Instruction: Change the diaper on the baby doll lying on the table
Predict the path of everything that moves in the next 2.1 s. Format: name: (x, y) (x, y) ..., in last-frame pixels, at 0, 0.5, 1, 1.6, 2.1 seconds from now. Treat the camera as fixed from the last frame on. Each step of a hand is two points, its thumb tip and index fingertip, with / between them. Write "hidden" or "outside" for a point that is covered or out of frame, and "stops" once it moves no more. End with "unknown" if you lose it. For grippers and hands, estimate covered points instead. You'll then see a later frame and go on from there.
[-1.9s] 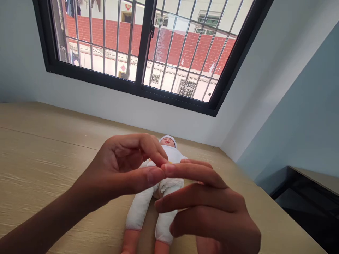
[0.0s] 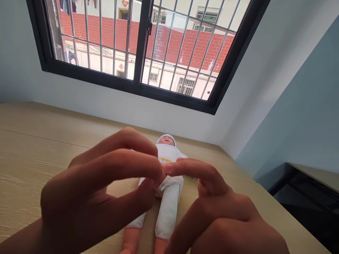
left hand: (164, 179)/(164, 184) (158, 177)/(165, 185) (148, 186)/(161, 183) (161, 174)/(153, 175) (151, 174)/(154, 171)

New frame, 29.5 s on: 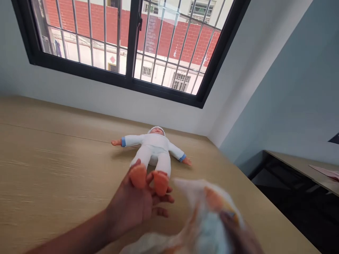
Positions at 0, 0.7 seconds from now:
baby doll in white outfit: (154, 152) (148, 136)
white printed diaper: (204, 219) (190, 173)
left hand: (142, 159)/(162, 177) (146, 112)/(161, 125)
right hand: (230, 201)/(220, 204) (188, 206)/(177, 184)

